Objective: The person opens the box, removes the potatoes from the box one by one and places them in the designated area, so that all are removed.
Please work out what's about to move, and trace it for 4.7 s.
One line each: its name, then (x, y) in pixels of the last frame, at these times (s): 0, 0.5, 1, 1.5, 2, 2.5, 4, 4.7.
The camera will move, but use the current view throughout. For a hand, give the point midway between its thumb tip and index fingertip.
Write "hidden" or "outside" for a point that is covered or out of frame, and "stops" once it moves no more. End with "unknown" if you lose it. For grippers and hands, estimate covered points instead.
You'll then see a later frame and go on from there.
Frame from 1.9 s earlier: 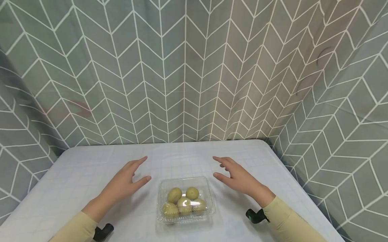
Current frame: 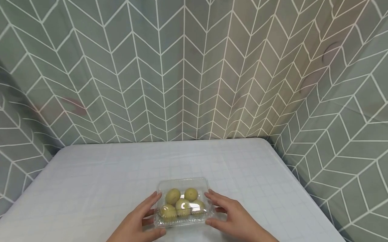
left hand: (162, 213) (162, 212) (161, 211) (161, 211) (161, 210) (161, 210) (159, 204) (159, 179)
right hand: (205, 211) (204, 210) (206, 210) (207, 210) (207, 210) (207, 209) (210, 200) (209, 172)

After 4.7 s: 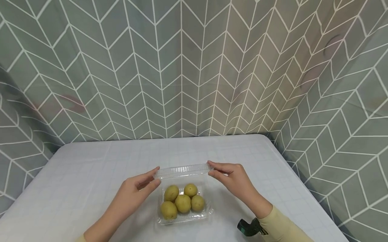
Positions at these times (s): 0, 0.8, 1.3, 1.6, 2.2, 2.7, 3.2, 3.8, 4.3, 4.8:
clear plastic clamshell box: (184, 192) (182, 184) stops
left hand: (158, 176) (156, 156) (157, 164) (157, 167) (157, 169) (156, 168) (154, 172) (155, 190) (156, 205) (157, 206)
right hand: (208, 169) (202, 149) (199, 160) (199, 163) (199, 164) (201, 164) (203, 168) (206, 173) (203, 174) (192, 182)

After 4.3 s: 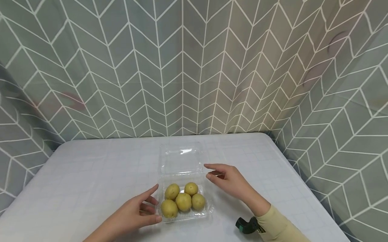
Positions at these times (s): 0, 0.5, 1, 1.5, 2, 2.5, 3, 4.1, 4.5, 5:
small yellow potato: (191, 189) (191, 189) (191, 189) (191, 189) (189, 190) (189, 190) (189, 185) (203, 171) (214, 166) (220, 164)
right hand: (204, 173) (193, 181) (188, 188) (186, 192) (185, 194) (184, 195) (184, 186) (201, 173) (211, 168) (218, 164)

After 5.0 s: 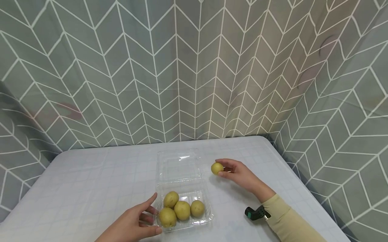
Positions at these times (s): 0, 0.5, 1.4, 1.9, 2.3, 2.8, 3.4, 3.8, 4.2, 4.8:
small yellow potato: (217, 169) (224, 167) (227, 166) stops
right hand: (216, 169) (223, 168) (227, 166) (227, 166) (229, 164) (225, 162) (206, 176) (195, 191) (190, 200) (192, 209)

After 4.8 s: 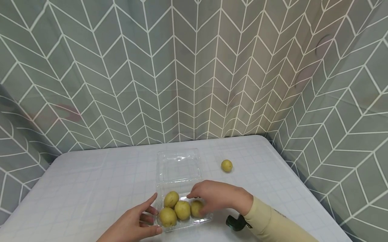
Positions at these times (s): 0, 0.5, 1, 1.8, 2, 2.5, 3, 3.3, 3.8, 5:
small yellow potato: (196, 208) (196, 207) (197, 202) (203, 187) (208, 182) (218, 172) (224, 168) (229, 163) (237, 160) (247, 159)
right hand: (192, 208) (198, 212) (194, 206) (199, 190) (205, 185) (215, 175) (221, 170) (227, 165) (234, 161) (246, 158)

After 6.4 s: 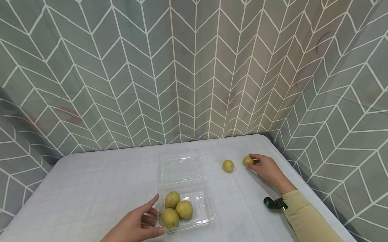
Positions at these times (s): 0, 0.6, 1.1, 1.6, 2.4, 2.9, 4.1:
right hand: (248, 161) (252, 159) (243, 159) (234, 162) (221, 171) (208, 179) (183, 210)

